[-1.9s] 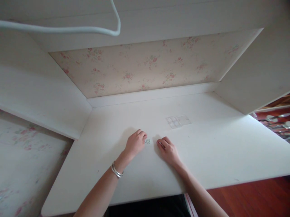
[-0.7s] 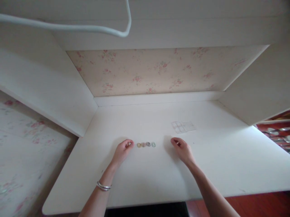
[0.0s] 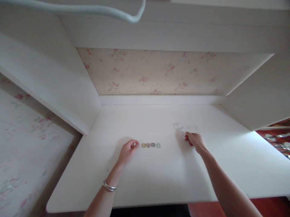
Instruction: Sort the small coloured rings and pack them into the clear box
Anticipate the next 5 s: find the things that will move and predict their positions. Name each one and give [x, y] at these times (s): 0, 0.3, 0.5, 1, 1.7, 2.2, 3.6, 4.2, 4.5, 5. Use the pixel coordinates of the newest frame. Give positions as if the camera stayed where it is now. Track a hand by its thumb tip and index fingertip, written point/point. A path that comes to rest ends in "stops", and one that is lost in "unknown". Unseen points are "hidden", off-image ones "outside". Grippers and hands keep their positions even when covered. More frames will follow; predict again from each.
clear compartment box: [180, 128] [168, 127] [155, 128] [150, 132] stops
left hand: [139, 143]/[139, 145] [139, 143]/[139, 144] [139, 144]/[139, 145] [140, 145]/[140, 146] [142, 147]/[142, 148] [143, 147]/[142, 148] [149, 131]/[150, 131] [139, 143]/[139, 142] stops
right hand: [186, 133]/[185, 138] [176, 130]/[176, 136] [163, 131]/[163, 137] [158, 133]/[158, 136] [164, 135]/[162, 137] [168, 136]/[165, 137] [161, 141]/[156, 135] [152, 146]/[150, 145] [144, 147]/[145, 149] [145, 144]/[144, 145]

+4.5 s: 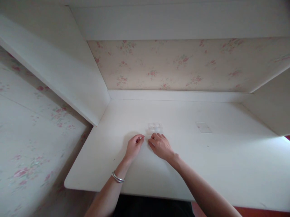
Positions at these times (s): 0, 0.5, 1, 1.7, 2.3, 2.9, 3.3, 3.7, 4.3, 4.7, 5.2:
small yellow ring: [149, 140] [149, 140] [155, 125] [153, 126] [153, 126] [153, 126] hidden hidden hidden hidden hidden
small yellow ring: hidden hidden hidden [150, 142] [151, 141] [151, 140] [154, 127] hidden hidden hidden hidden
small yellow ring: hidden hidden hidden hidden hidden hidden hidden [149, 141] [148, 142] [149, 138] [152, 129]
left hand: [144, 137]/[144, 137] [144, 139]/[145, 138] [148, 145]/[150, 142] [150, 144]/[150, 144] [151, 143]/[151, 141] [150, 142]/[151, 141] [154, 128]/[154, 128] [146, 128]/[148, 126] [140, 139]/[142, 138] [141, 142]/[144, 141] [143, 144]/[145, 142]
right hand: [150, 142]/[150, 144] [151, 139]/[149, 140] [155, 125]/[154, 125] [170, 135]/[168, 136] [172, 135]/[169, 136] [172, 135]/[169, 136] [172, 135]/[168, 136] [173, 135]/[169, 136] [149, 144]/[149, 145] [150, 139]/[149, 141] [153, 129]/[151, 130]

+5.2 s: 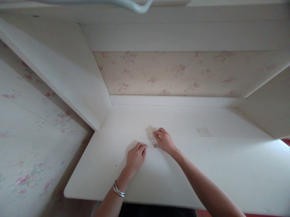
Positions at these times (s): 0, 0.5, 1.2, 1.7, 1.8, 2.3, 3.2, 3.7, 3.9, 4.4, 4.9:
small yellow ring: hidden [148, 143] [146, 141] [151, 134] [155, 130] hidden hidden hidden hidden hidden hidden
small pink ring: hidden hidden hidden hidden hidden hidden [156, 145] [158, 141] [158, 137] hidden hidden
left hand: [145, 149]/[148, 147] [147, 144]/[149, 146] [146, 144]/[148, 142] [151, 136]/[152, 134] [154, 132]/[155, 130] [151, 134]/[152, 132] [148, 144]/[149, 142] [150, 147]/[152, 146] [150, 147]/[152, 147] [150, 147]/[153, 147] [157, 148]/[158, 147]
right hand: [155, 134]/[153, 135] [149, 141]/[147, 143] [161, 131]/[159, 132] [179, 150]/[176, 150] [180, 151]/[176, 151] [178, 152]/[174, 152] [158, 147]/[156, 147] [161, 143]/[157, 142] [160, 138]/[157, 138] [168, 139]/[165, 138] [174, 147]/[170, 146]

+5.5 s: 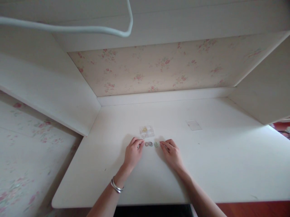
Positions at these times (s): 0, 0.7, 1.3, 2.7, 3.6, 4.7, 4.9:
small pink ring: hidden hidden hidden [147, 144] [147, 135] hidden hidden
left hand: [143, 142]/[145, 142] [134, 141]/[136, 141] [133, 143]/[135, 141] [146, 148]/[148, 146] [147, 136]/[148, 136] [137, 146]/[139, 147] [137, 148]/[140, 149]
right hand: [162, 144]/[159, 144] [153, 150]/[150, 147] [146, 147]/[145, 147] [160, 144]/[157, 144] [161, 143]/[158, 143] [146, 148]/[144, 150] [146, 146]/[145, 147]

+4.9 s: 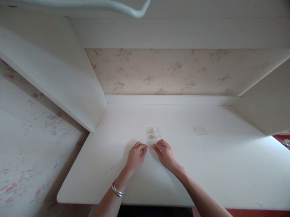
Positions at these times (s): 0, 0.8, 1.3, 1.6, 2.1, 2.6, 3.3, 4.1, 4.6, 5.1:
small pink ring: hidden [151, 147] [154, 147] [154, 138] [155, 136] hidden hidden hidden hidden hidden
small purple ring: hidden hidden hidden hidden hidden [158, 145] [160, 136] hidden hidden hidden
small purple ring: hidden hidden hidden hidden hidden hidden hidden hidden [160, 145] [159, 131]
left hand: [147, 147]/[149, 149] [149, 150]/[151, 149] [152, 149]/[153, 151] [154, 139]/[154, 140] [150, 139]/[151, 138] [149, 147]/[150, 148] [148, 148]/[149, 150] [154, 150]/[156, 151] [159, 147]/[161, 147] [159, 133]/[160, 133]
right hand: [155, 147]/[153, 148] [165, 142]/[163, 142] [171, 147]/[168, 147] [172, 146]/[169, 146] [171, 148]/[167, 147] [161, 147]/[159, 146] [162, 138]/[160, 138] [170, 140]/[168, 141] [173, 143]/[169, 143] [173, 142]/[170, 143]

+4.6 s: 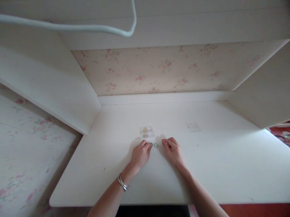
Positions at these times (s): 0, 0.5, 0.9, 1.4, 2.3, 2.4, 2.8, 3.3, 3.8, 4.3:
small purple ring: [152, 145] [151, 130] [150, 130] [150, 130] hidden hidden hidden hidden hidden hidden
small purple ring: hidden hidden hidden [150, 144] [150, 128] [149, 130] hidden hidden hidden hidden
left hand: [151, 147]/[153, 147] [150, 133]/[152, 133] [148, 129]/[149, 129] [145, 143]/[147, 143] [144, 145]/[147, 145] [143, 145]/[147, 146] [144, 146]/[147, 146] [151, 147]/[153, 146] [153, 146]/[153, 146] [151, 143]/[152, 144]
right hand: [164, 141]/[161, 142] [165, 141]/[162, 142] [165, 141]/[162, 142] [154, 147]/[152, 145] [151, 130]/[150, 130] [151, 129]/[150, 130] [159, 135]/[157, 135] [162, 141]/[160, 142] stops

